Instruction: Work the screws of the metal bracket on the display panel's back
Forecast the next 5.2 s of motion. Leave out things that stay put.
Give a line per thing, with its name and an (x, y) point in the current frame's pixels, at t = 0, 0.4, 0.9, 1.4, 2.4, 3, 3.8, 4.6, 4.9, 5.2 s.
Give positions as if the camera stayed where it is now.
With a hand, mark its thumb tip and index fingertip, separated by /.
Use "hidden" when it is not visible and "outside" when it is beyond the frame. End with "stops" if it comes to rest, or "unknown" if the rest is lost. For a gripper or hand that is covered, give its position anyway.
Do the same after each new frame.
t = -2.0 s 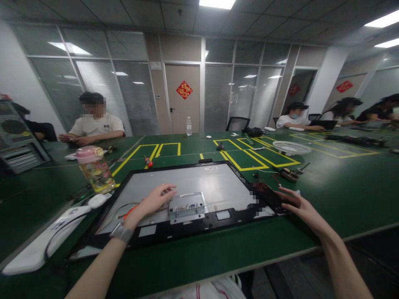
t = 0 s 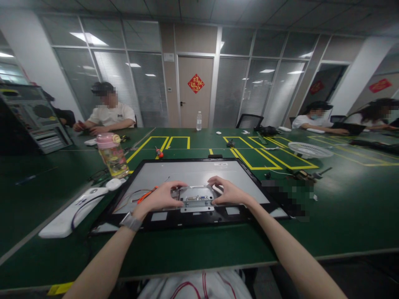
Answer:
silver metal bracket: (198, 198) (197, 193) (197, 190) (197, 191) (197, 190) (198, 192) (199, 198) stops
left hand: (177, 213)/(182, 195) (178, 208)/(182, 191) (180, 203)/(184, 188) (181, 203)/(182, 187) (180, 201)/(178, 197) (180, 205)/(175, 199) (180, 212)/(175, 208) (179, 213)/(176, 205) stops
right hand: (210, 212)/(204, 193) (210, 205)/(205, 189) (227, 188)/(224, 174) (298, 210)/(295, 203) (294, 214)/(293, 200) (298, 207)/(298, 201) (214, 205)/(208, 191) (208, 209)/(204, 194) stops

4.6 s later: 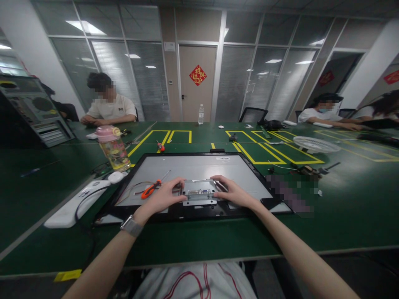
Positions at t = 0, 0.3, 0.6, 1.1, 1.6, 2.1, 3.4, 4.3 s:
orange and black screwdriver: (151, 189) (151, 189) (151, 189) (151, 189) (151, 189) (151, 189) (151, 189) (154, 177)
left hand: (181, 206)/(178, 198) (180, 207)/(178, 199) (181, 206)/(178, 196) (181, 203)/(177, 194) (181, 207)/(178, 196) (180, 207)/(179, 198) (182, 207)/(184, 211) (149, 189)/(151, 183)
right hand: (210, 203)/(206, 188) (211, 204)/(207, 190) (211, 203)/(206, 188) (212, 198)/(207, 185) (210, 202)/(207, 187) (210, 203)/(207, 190) (213, 209)/(205, 209) (218, 192)/(211, 192)

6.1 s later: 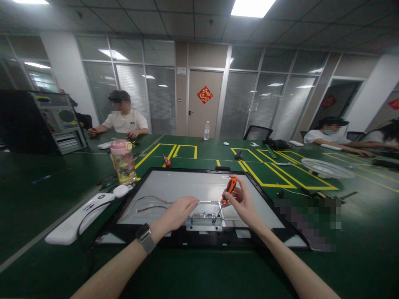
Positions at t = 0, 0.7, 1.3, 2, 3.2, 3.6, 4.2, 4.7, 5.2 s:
orange and black screwdriver: (229, 190) (224, 193) (214, 193) (221, 190) (221, 191) (221, 192) (223, 193) (223, 194) (220, 194)
right hand: (222, 201)/(226, 184) (216, 209)/(217, 190) (206, 198)/(203, 193) (221, 187)/(214, 186) (223, 191)/(217, 187) (223, 191)/(217, 185) (219, 197)/(219, 191) (223, 194)/(219, 191) (220, 194)/(214, 189)

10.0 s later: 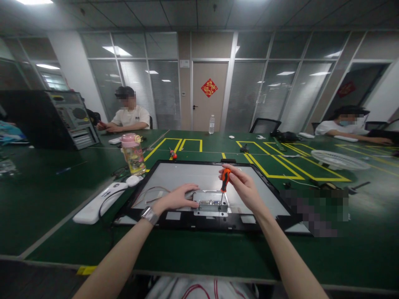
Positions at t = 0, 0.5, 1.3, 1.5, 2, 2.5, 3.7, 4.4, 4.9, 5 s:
right hand: (226, 182)/(219, 175) (228, 183)/(225, 179) (231, 181)/(226, 177) (228, 183)/(225, 180) (224, 183)/(224, 177) (226, 182)/(223, 177) (230, 180)/(224, 179) (231, 179)/(223, 176) (231, 180)/(226, 178) (229, 181)/(225, 180)

